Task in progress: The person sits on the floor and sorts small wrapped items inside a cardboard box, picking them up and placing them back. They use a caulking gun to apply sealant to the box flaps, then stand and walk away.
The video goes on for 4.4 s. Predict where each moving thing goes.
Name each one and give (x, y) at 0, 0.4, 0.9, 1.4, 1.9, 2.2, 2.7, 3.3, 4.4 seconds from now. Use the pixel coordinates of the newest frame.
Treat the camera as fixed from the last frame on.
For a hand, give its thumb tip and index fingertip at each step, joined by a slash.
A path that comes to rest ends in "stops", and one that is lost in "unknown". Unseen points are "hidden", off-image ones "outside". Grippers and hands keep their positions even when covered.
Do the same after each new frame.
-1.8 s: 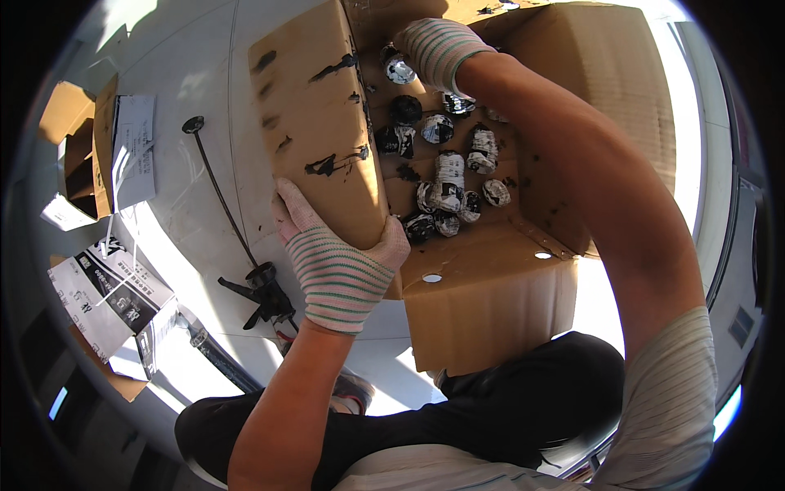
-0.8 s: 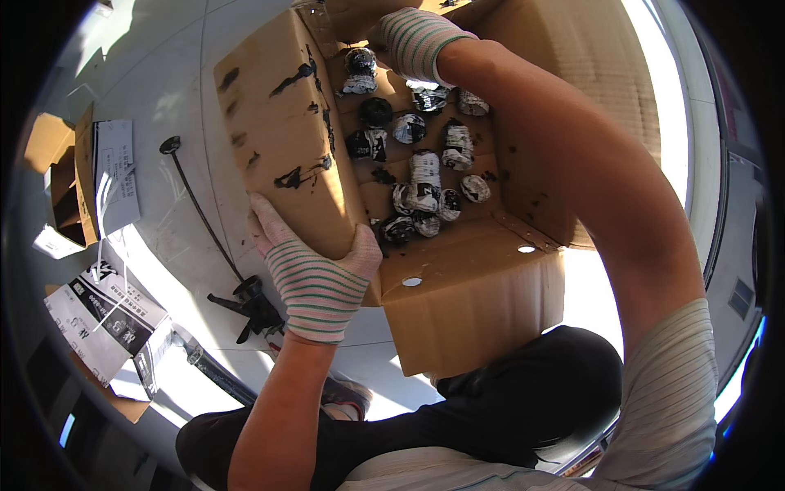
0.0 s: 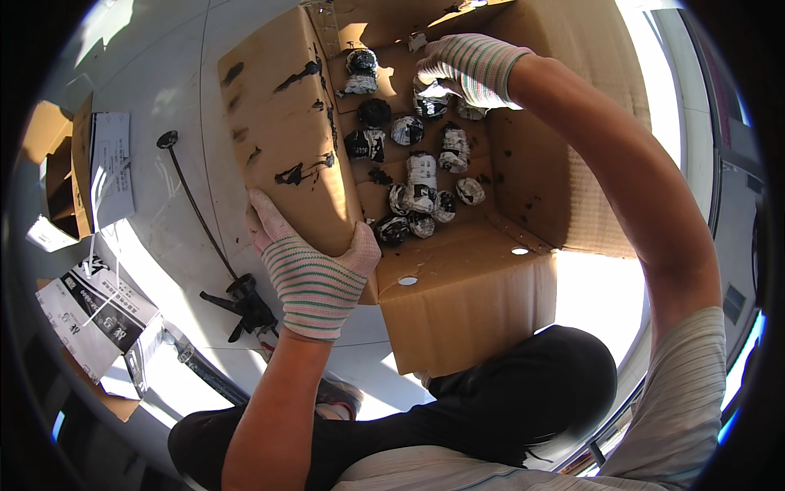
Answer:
long flattened sealant wrapper: (436, 81) (436, 81) (436, 81) (436, 81) (436, 81) (436, 81) (436, 81) (442, 80) (441, 129)
crushed silver and white sealant wrapper: (430, 98) (447, 94) (447, 103) (445, 104) (442, 85) (416, 96) stops
right hand: (443, 84)/(425, 82) (454, 95)/(437, 90) (483, 99)/(455, 98) (483, 105)/(452, 101) (474, 88)/(454, 82) (441, 56)/(424, 42) (428, 77)/(447, 71) (442, 87)/(452, 87) (452, 165)/(449, 152)

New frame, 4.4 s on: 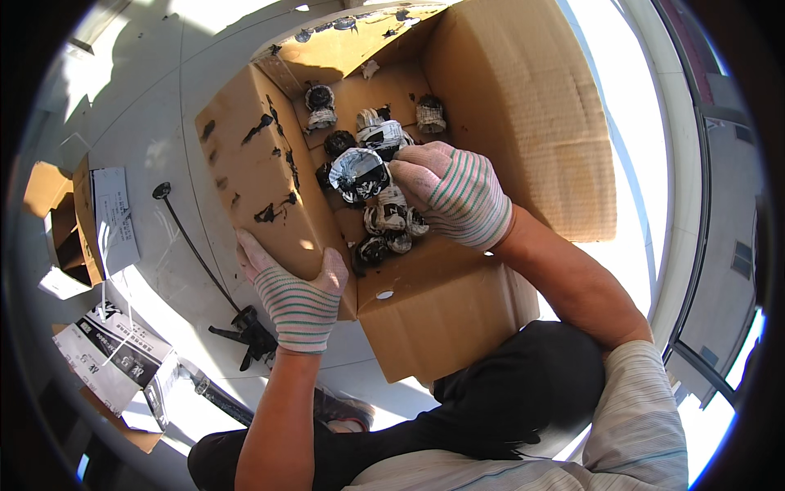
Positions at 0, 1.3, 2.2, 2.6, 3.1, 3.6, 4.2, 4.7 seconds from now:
long flattened sealant wrapper: (372, 157) (352, 200) (370, 90) stops
crushed silver and white sealant wrapper: (430, 114) (430, 114) (430, 114) (430, 114) (419, 114) (419, 115) (396, 120) (394, 132)
right hand: (405, 183)/(399, 172) (394, 215)/(386, 201) (402, 59)/(397, 52) (452, 121)/(443, 113) (442, 118)/(436, 113) (433, 110)/(429, 104) (412, 120)/(417, 102) (413, 131)/(423, 122)

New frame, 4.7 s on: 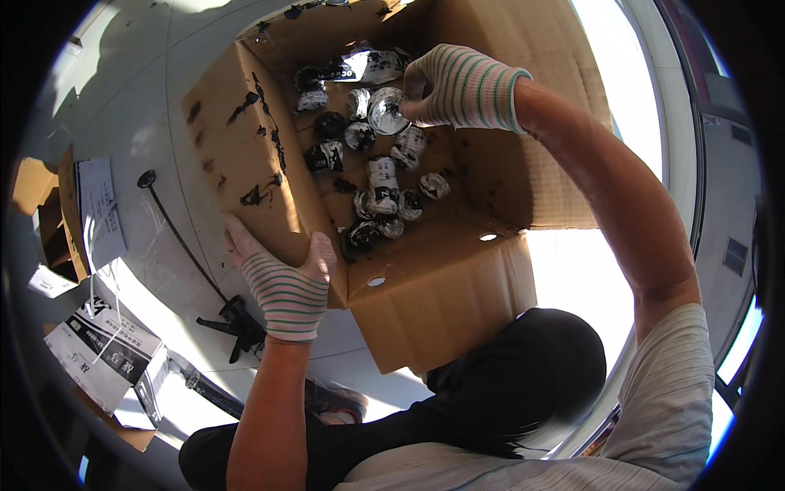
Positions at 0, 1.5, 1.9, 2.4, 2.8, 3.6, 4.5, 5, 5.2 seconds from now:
crushed sealant wrapper with black top: (329, 125) (329, 125) (329, 125) (329, 125) (329, 125) hidden (423, 125) (441, 145) (414, 153)
crushed silver and white sealant wrapper: (388, 110) hidden hidden hidden hidden hidden hidden (424, 110) (424, 110)
small crushed foil sealant wrapper: (359, 136) (359, 137) (373, 132) (374, 129) (355, 135) (355, 135) (355, 135) (355, 135) hidden
right hand: (407, 110)/(417, 102) (378, 132)/(378, 120) (394, 130)/(390, 116) (391, 127)/(391, 115) (362, 119)/(332, 99) (342, 120)/(318, 117) (480, 88)/(392, 127) (506, 83)/(385, 153) (484, 108)/(356, 116)

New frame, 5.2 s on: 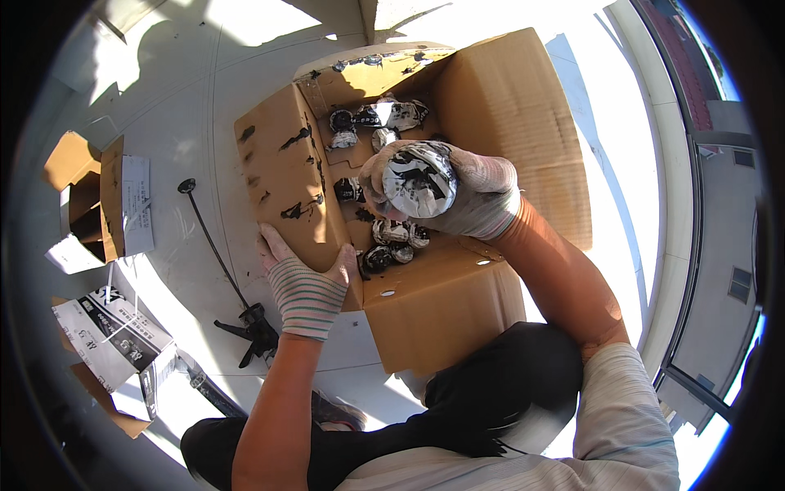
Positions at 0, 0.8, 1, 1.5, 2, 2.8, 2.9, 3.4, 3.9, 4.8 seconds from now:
large open cardboard box: (411, 196) (396, 214) stops
crushed sealant wrapper with black top: (420, 180) (103, 274) (99, 278) (57, 286) (36, 268) (38, 255) (41, 252) (52, 231) (63, 229) (92, 223)
left hand: (341, 250)/(263, 223) (152, 315)/(29, 243) (137, 312)/(36, 253) (100, 279)/(24, 259) unknown
right hand: (466, 155)/(385, 158) (130, 268)/(109, 245) (107, 177)/(90, 230) outside/(67, 111) (59, 302)/(66, 252) (34, 287)/(65, 270) (39, 279)/(70, 260) (59, 257)/(94, 219) (81, 251)/(92, 203) (97, 261)/(103, 183)

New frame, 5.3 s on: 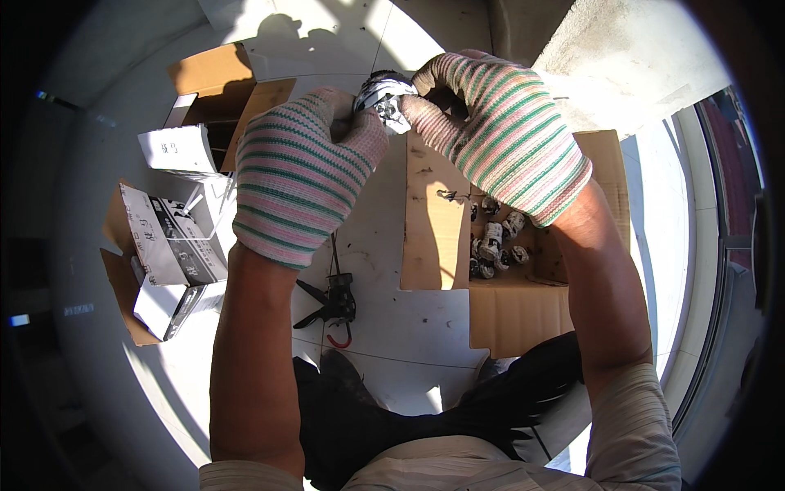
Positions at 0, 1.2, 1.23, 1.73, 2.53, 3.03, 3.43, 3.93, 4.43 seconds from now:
crushed sealant wrapper with black top: (388, 102) (394, 111) (395, 112) (385, 119) (361, 89) (376, 89) (410, 98) (502, 121) (540, 159)
left hand: (369, 117)/(354, 118) (381, 122)/(366, 134) (380, 123)/(366, 135) (375, 129)/(362, 139) (340, 102)/(342, 111) (359, 105)/(353, 106) (399, 116)/(381, 104) (463, 179)/(450, 170) (459, 273)/(471, 261)
right hand: (400, 111)/(426, 92) (405, 113)/(435, 98) (404, 114)/(434, 99) (413, 122)/(436, 103) (448, 94)/(428, 83) (426, 118)/(429, 102) (456, 112)/(452, 110) (535, 129)/(530, 127) (550, 157)/(548, 156)

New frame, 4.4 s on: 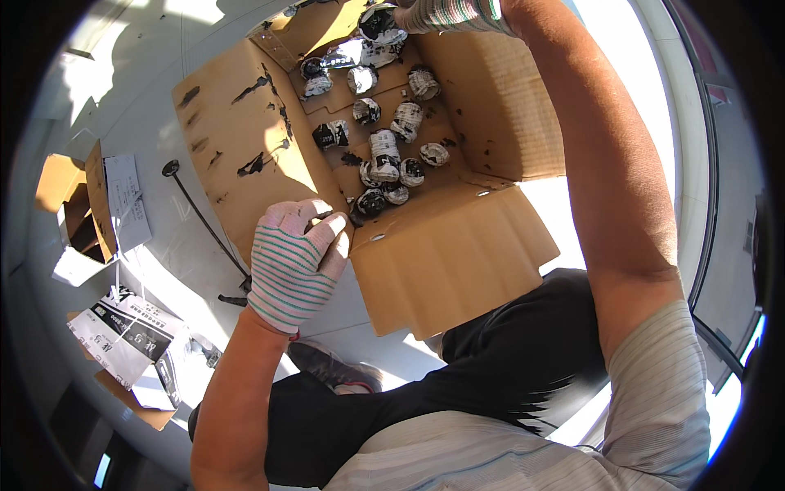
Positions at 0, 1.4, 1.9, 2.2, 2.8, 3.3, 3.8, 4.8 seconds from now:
crushed sealant wrapper with black top: (383, 25) (393, 73) stops
crushed white sealant wrapper: (384, 153) (384, 153) (381, 146) (380, 142) (376, 131) (372, 127) (364, 129) (356, 153)
right hand: (385, 15)/(391, 16) (371, 49)/(386, 41) (393, 167)/(391, 147) (402, 163)/(390, 152) (392, 131)/(394, 115) (386, 124)/(390, 109) (375, 124)/(373, 106) (382, 149)/(381, 135)

